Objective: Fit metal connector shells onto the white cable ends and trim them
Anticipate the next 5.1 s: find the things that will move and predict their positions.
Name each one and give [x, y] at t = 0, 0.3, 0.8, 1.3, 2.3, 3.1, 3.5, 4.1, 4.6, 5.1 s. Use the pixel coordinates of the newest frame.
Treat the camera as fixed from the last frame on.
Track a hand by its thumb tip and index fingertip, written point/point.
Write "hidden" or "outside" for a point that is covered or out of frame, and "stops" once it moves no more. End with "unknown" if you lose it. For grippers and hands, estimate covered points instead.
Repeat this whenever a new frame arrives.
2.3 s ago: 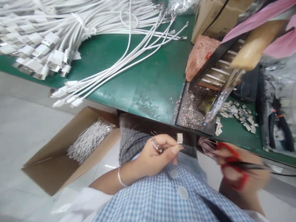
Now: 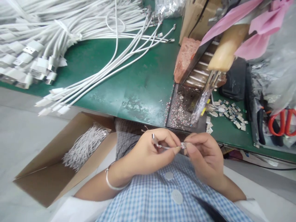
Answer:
white cable with metal connector ends: [173, 147] [176, 142] [178, 134] stops
left hand: [179, 149]/[176, 156] [184, 144]/[178, 151] [186, 136]/[181, 141] [187, 135]/[182, 140] [184, 136]/[179, 142] [185, 135]/[181, 140] [185, 136]/[181, 139] [184, 135]/[181, 139] [185, 137]/[181, 140] [181, 137]/[179, 140]
right hand: [189, 146]/[187, 144] [226, 156]/[214, 140] [196, 142]/[196, 144] [195, 141]/[197, 140] [191, 142]/[192, 142] [192, 138]/[194, 138] [191, 137]/[192, 138] stops

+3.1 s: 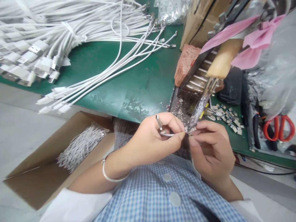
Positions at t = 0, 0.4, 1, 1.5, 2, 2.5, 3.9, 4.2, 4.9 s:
white cable with metal connector ends: [177, 134] [176, 135] [176, 135] [176, 135] [176, 135] [176, 134] hidden outside [162, 158]
right hand: [191, 140]/[192, 140] [190, 139]/[191, 140] [190, 139]/[191, 140] [191, 139]/[192, 140] [189, 140]/[190, 140] [190, 140]/[191, 140] [190, 160]/[190, 163] [177, 166]/[176, 170] [181, 160]/[179, 160]

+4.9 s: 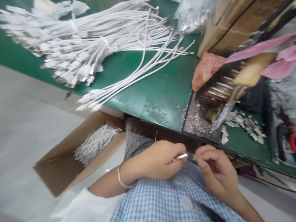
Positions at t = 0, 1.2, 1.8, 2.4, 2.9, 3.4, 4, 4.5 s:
white cable with metal connector ends: [179, 158] [193, 153] [194, 149] [195, 140] [200, 134] [204, 132] stops
left hand: [182, 159]/[179, 165] [197, 157]/[192, 158] [198, 153]/[193, 155] [195, 142]/[191, 146] [200, 132]/[194, 141] [202, 130]/[197, 137] [202, 130]/[198, 137] [203, 130]/[200, 138]
right hand: [199, 161]/[198, 161] [210, 154]/[210, 156] [212, 153]/[213, 152] [223, 151]/[219, 150] [213, 147]/[217, 149] [219, 147]/[225, 154] [220, 151]/[226, 156] [220, 152]/[227, 157]

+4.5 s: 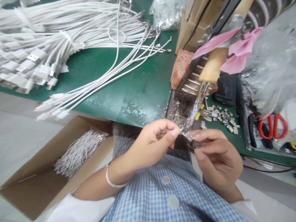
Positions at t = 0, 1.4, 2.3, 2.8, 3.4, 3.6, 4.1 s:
white cable with metal connector ends: [182, 133] [183, 135] [180, 140] [178, 145] [158, 137] [158, 138] [150, 135]
yellow sponge in a metal clip: [199, 112] [199, 112] [199, 112] [199, 112] [199, 112] [199, 109] [203, 132]
left hand: [179, 131]/[176, 139] [184, 134]/[178, 142] [181, 141]/[176, 146] [177, 147]/[172, 153] [158, 139]/[154, 146] [155, 140]/[155, 146] [146, 137]/[146, 142]
right hand: [196, 150]/[200, 156] [196, 153]/[201, 157] [195, 150]/[198, 155] [208, 152]/[212, 154] [233, 127]/[230, 126] [215, 118]/[212, 109] [210, 150]/[224, 147]

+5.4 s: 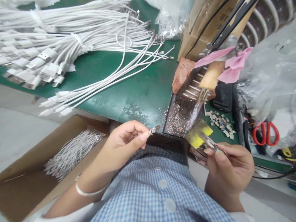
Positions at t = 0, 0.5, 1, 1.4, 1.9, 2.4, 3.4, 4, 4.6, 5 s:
white cable with metal connector ends: [151, 131] [152, 132] [171, 146] [177, 151] [179, 151] [184, 160] [179, 156] [183, 160] [175, 164] [174, 159]
yellow sponge in a metal clip: [200, 134] [197, 136] [191, 119] stops
left hand: [149, 134]/[147, 139] [150, 133]/[148, 139] [169, 146]/[168, 153] [175, 151]/[177, 156] [175, 154]/[179, 157] [184, 161]/[180, 167] [171, 159]/[179, 161] [183, 168]/[180, 172] [178, 168]/[178, 174] [178, 162]/[171, 166]
right hand: [213, 151]/[220, 148] [207, 154]/[216, 154] [206, 139]/[211, 130] [180, 157]/[181, 158] [182, 154]/[184, 160] [188, 162]/[187, 166] [181, 158]/[184, 164] [190, 163]/[187, 170] [184, 167]/[186, 174] [238, 169]/[225, 167]

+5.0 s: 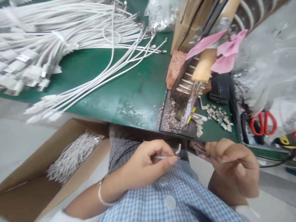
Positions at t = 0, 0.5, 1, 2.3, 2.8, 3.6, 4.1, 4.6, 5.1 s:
white cable with metal connector ends: [170, 157] [168, 153] [172, 151] [172, 157] [169, 157] [171, 160] [169, 158] [164, 149] [163, 145]
red-handled scissors: [263, 122] [263, 121] [256, 160] [180, 164] [178, 162] [179, 164] [178, 165] [171, 165] [170, 165]
left hand: [175, 160]/[168, 165] [170, 157]/[167, 164] [174, 155]/[168, 160] [174, 161]/[169, 167] [171, 160]/[167, 166] [172, 163]/[169, 169] [172, 161]/[167, 167] [165, 156]/[163, 160] [163, 152]/[164, 155]
right hand: [234, 163]/[222, 161] [257, 116]/[265, 117] [237, 162]/[227, 148] [170, 171]/[181, 163] [170, 160]/[179, 161] [170, 173]/[181, 163] [169, 162]/[178, 162] [158, 165]/[170, 160] [164, 168]/[169, 160]

